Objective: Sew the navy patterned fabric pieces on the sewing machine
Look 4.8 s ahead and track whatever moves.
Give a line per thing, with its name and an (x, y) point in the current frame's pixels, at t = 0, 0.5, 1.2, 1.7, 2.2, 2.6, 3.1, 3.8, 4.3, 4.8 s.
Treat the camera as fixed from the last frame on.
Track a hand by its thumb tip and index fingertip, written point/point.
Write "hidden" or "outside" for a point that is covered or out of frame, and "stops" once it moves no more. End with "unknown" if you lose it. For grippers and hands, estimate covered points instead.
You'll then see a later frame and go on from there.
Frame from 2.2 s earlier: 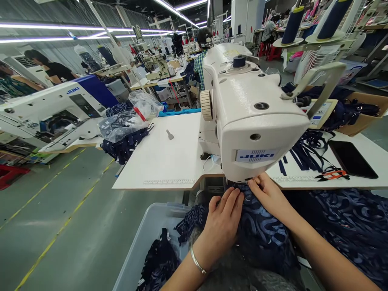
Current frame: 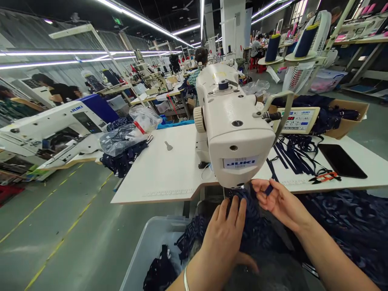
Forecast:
narrow navy strap: (269, 188) (260, 180) (255, 180) (252, 182) (243, 188) hidden hidden hidden hidden hidden
left hand: (260, 265)/(244, 202) (239, 212)/(244, 209) (240, 218)/(249, 204) (240, 216)/(247, 202) (243, 215)/(249, 200) (243, 217)/(248, 201) (242, 215)/(249, 200) (248, 207)/(243, 194) (248, 206)/(243, 192) (248, 207)/(240, 192)
right hand: (266, 179)/(253, 184) (245, 186)/(248, 185) (243, 186)/(244, 186) (243, 187)/(243, 185) (243, 182)/(244, 182) (240, 184)/(241, 183) (241, 184)/(240, 182) (235, 175)/(230, 173) (234, 173)/(229, 169) (237, 175)/(233, 175)

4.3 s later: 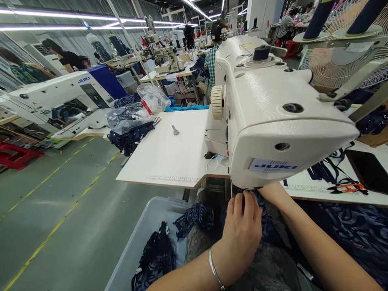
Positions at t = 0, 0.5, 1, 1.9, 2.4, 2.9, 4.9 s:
navy patterned fabric garment: (263, 220) (263, 221) (261, 218) (262, 217) (262, 222) (265, 222) (262, 238)
black smartphone: (370, 171) (370, 171) (370, 171) (370, 171) (379, 170) (367, 165) (352, 158)
left hand: (257, 209)/(254, 193) (258, 210)/(250, 193) (257, 211)/(252, 195) (258, 208)/(254, 193) (255, 205)/(251, 193) (252, 206)/(254, 193) (274, 261)/(244, 250)
right hand: (245, 171)/(240, 165) (247, 173)/(242, 172) (247, 174)/(240, 167) (249, 172)/(242, 166) (339, 155)/(349, 151) (350, 167)/(371, 167) (337, 170)/(357, 161)

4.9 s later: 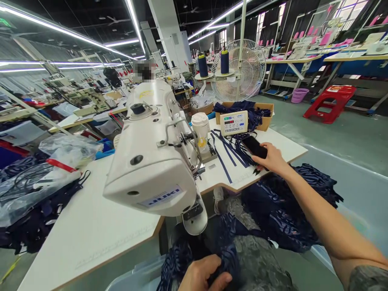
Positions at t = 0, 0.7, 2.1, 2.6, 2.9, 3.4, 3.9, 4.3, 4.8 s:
navy patterned fabric garment: (221, 252) (221, 257) (220, 271) (205, 261) (199, 253) (205, 262) (208, 265) (206, 263) (209, 260)
narrow navy strap: hidden hidden (258, 235) (242, 236) (231, 237) (214, 238) (215, 239) (214, 235) (214, 243)
black smartphone: (255, 147) (211, 173) (215, 187) stops
left hand: (233, 270)/(212, 279) (227, 273)/(217, 283) (183, 273)/outside (132, 290)/outside (124, 271)/(126, 271) (211, 248)/(213, 237) (206, 248)/(206, 248) (204, 252)/(211, 253) (211, 259)/(217, 259)
right hand: (252, 158)/(258, 147) (207, 181)/(212, 169) (268, 225)/(277, 236) unknown

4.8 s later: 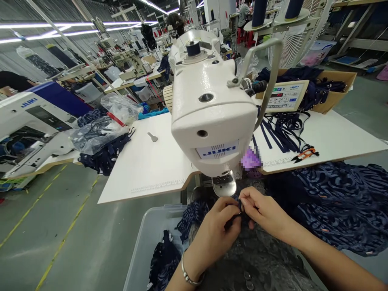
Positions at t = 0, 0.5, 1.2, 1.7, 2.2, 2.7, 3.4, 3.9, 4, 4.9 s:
navy patterned fabric garment: (233, 218) (230, 219) (229, 216) (231, 211) (230, 212) (235, 209) (237, 202) (236, 206) stops
narrow navy strap: (241, 208) (250, 203) (255, 213) (253, 205) (234, 190) (231, 180) (230, 178) hidden hidden hidden
left hand: (236, 218)/(243, 221) (238, 215)/(229, 214) (234, 213)/(234, 216) (235, 213)/(234, 215) (225, 200)/(220, 199) (229, 205)/(233, 194) (228, 199)/(232, 189) (229, 197)/(229, 182) stops
right hand: (240, 200)/(239, 205) (243, 203)/(241, 202) (241, 211)/(243, 214) (241, 209)/(241, 211) (230, 193)/(227, 194) (227, 181)/(230, 174) (229, 168)/(235, 172) (229, 165)/(225, 163) (228, 164)/(222, 164) (226, 163)/(219, 158)

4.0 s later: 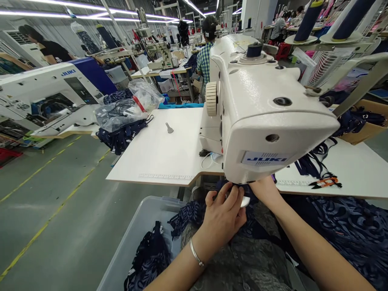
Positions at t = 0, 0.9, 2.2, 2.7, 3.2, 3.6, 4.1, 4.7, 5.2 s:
navy patterned fabric garment: (247, 217) (248, 217) (260, 214) (258, 216) (222, 231) (203, 226) (244, 228) (239, 225) (236, 224)
black smartphone: (273, 178) (273, 178) (277, 164) (353, 163) (343, 166) stops
left hand: (241, 205)/(243, 190) (241, 206)/(242, 189) (236, 200)/(244, 185) (238, 202)/(243, 190) (201, 220)/(197, 223) (167, 203)/(166, 200) (237, 220)/(238, 224) (246, 235)/(242, 231) (228, 197)/(228, 197)
right hand: (245, 172)/(239, 170) (243, 171)/(235, 164) (277, 177)/(286, 163) (345, 169)/(365, 165) (231, 228)/(224, 226) (239, 261)/(233, 249) (254, 200)/(262, 218) (245, 205)/(245, 213) (249, 207)/(237, 201)

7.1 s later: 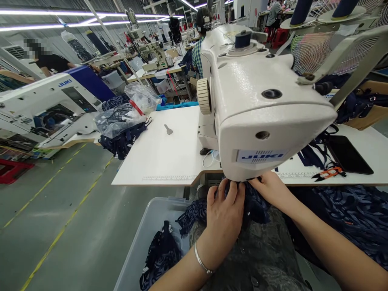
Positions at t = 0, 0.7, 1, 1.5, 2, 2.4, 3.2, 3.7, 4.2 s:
navy patterned fabric garment: (249, 206) (248, 206) (250, 205) (249, 203) (250, 205) (250, 205) (247, 202) (259, 202) (257, 239)
left hand: (238, 196)/(243, 183) (235, 196)/(241, 184) (254, 206)/(244, 185) (237, 208)/(248, 191) (239, 207)/(244, 188) (242, 205)/(244, 187) (234, 204)/(241, 186) (261, 230)/(248, 194) (251, 207)/(251, 210)
right hand: (246, 173)/(247, 176) (244, 174)/(245, 176) (247, 172)/(250, 176) (249, 177)/(251, 178) (249, 175)/(252, 176) (249, 175)/(251, 175) (256, 168)/(252, 174) (278, 182)/(274, 183) (280, 165)/(277, 168)

